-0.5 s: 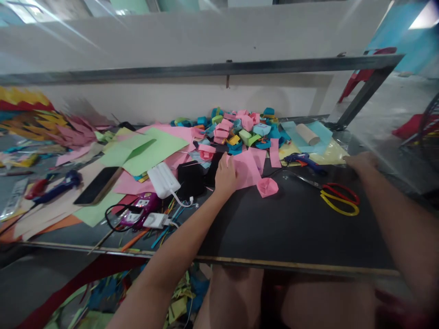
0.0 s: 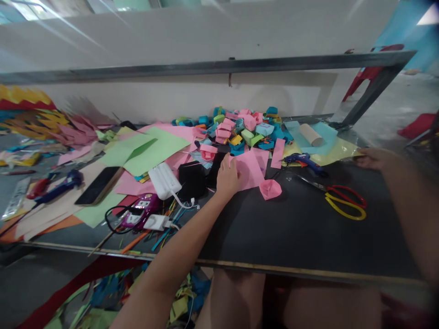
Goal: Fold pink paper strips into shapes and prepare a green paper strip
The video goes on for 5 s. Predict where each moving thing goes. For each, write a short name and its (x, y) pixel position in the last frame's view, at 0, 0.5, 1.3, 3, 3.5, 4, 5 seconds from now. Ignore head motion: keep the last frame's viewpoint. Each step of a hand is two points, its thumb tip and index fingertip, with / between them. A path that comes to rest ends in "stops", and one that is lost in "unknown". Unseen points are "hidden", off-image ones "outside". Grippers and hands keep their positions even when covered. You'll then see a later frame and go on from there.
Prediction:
folded pink paper shape: (270, 189) (270, 189) (270, 189) (270, 189) (270, 189) (270, 190) (347, 176)
yellow paper sheet: (340, 145) (339, 135) (292, 148) (340, 154) stops
light green paper sheet: (167, 144) (167, 144) (167, 144) (160, 142) (156, 141) (188, 136) (289, 207)
left hand: (237, 173)/(237, 158) (237, 173)/(237, 161) (237, 174)/(238, 162) (181, 149)/(175, 146) (165, 154)/(165, 153) (203, 143)/(200, 140) (263, 233)/(267, 231)

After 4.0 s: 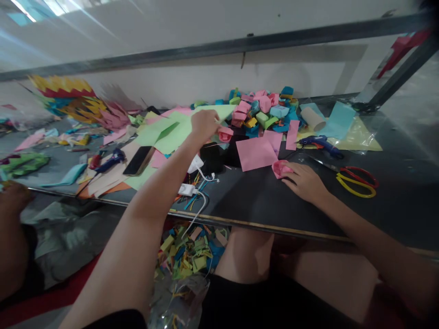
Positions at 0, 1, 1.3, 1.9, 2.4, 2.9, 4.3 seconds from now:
folded pink paper shape: (281, 169) (361, 158) (357, 158) stops
light green paper sheet: (209, 116) (296, 178) (294, 177) (292, 178) (288, 181) (283, 192) (325, 149)
left hand: (221, 124)/(218, 122) (273, 203)/(277, 203) (272, 202)/(273, 204) (286, 163)/(279, 166) (293, 180)/(293, 165) (287, 181)/(282, 173) (256, 161)/(253, 145)
right hand: (283, 178)/(279, 177) (363, 165)/(360, 164) (360, 165)/(360, 157) (340, 177)/(320, 173) (308, 207)/(308, 199) (323, 195)/(310, 180) (360, 143)/(325, 142)

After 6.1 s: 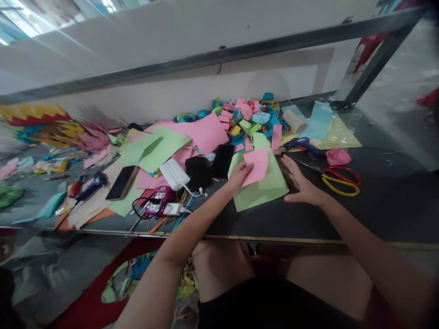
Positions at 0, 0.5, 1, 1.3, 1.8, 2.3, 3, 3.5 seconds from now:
light green paper sheet: (261, 183) (280, 173) (283, 197) (262, 200) (259, 201) (268, 211) (273, 214) (273, 220)
small pink paper rectangle: (255, 166) (259, 176) (262, 176) (268, 176) (273, 178) (277, 188) (279, 187) (270, 187)
left hand: (257, 162)/(255, 164) (258, 168)/(256, 170) (262, 168)/(259, 167) (262, 168)/(262, 168) (271, 178)/(267, 158) (271, 189)/(264, 174) (276, 184)/(268, 169) (264, 175)/(260, 166)
right hand: (280, 197)/(280, 155) (305, 177)/(308, 179) (316, 178)/(324, 182) (288, 160)/(283, 144) (277, 184)/(275, 170) (283, 192)/(276, 177) (274, 167)/(281, 165) (269, 173)/(280, 176)

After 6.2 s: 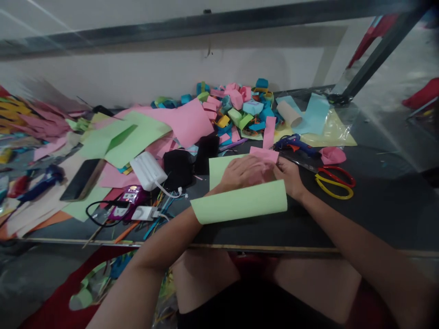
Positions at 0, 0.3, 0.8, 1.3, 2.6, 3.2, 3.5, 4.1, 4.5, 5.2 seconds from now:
light green paper sheet: (240, 194) (236, 200) (232, 192) (246, 205) (250, 209) (250, 213) (251, 212) (248, 213) (247, 203) (244, 196)
small pink paper rectangle: (263, 164) (262, 172) (269, 162) (266, 165) (267, 166) (268, 172) (268, 171) (250, 167) (258, 158) (247, 149)
left hand: (260, 176)/(263, 164) (268, 193)/(270, 164) (262, 179)/(273, 160) (268, 187)/(273, 163) (269, 188)/(276, 169) (256, 173)/(258, 169) (254, 172)/(256, 172) (247, 177)/(249, 173) (250, 167)/(254, 168) (244, 161)/(245, 158)

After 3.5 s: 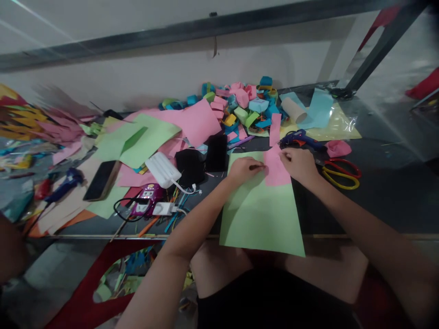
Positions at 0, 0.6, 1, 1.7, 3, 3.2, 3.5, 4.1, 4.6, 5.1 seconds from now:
light green paper sheet: (261, 206) (257, 206) (257, 197) (253, 191) (248, 133) (223, 172) (237, 188) (272, 186) (268, 179) (279, 170)
small pink paper rectangle: (276, 166) (258, 163) (265, 154) (254, 146) (256, 183) (252, 227) (245, 216) (220, 212) (232, 190) (240, 176)
left hand: (262, 168)/(263, 168) (255, 173)/(257, 169) (258, 163)/(262, 164) (252, 157)/(253, 155) unknown
right hand: (280, 153)/(278, 158) (259, 155)/(263, 164) (277, 151)/(275, 164) (280, 170)/(282, 180) (292, 168)/(277, 161) (262, 212)/(247, 210) (271, 199)/(268, 185) (324, 217)/(310, 218) (311, 202)/(299, 202) (307, 178)/(309, 176)

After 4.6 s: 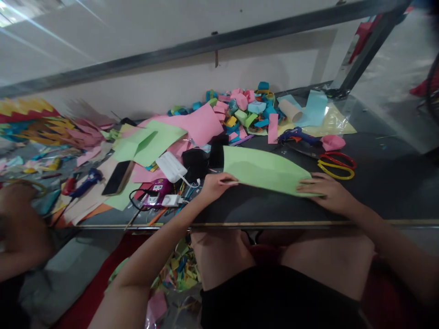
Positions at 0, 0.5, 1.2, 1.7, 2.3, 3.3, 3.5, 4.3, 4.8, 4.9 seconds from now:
light green paper sheet: (266, 171) (277, 163) (278, 168) (279, 171) (274, 163) stops
small pink paper rectangle: (233, 182) (241, 170) (246, 167) (251, 167) (274, 176) stops
left hand: (238, 181)/(235, 182) (239, 167)/(234, 166) (242, 165)/(238, 160) (247, 164)/(237, 155) (247, 171)/(238, 152) (263, 186)/(268, 180) stops
right hand: (308, 192)/(297, 193) (304, 170)/(306, 169) (309, 175)/(310, 159) (254, 163)/(261, 164) (283, 176)/(287, 169) (287, 174)/(282, 171) (288, 172)/(285, 165) (281, 172)/(278, 167) (285, 187)/(273, 185) (287, 191)/(273, 185)

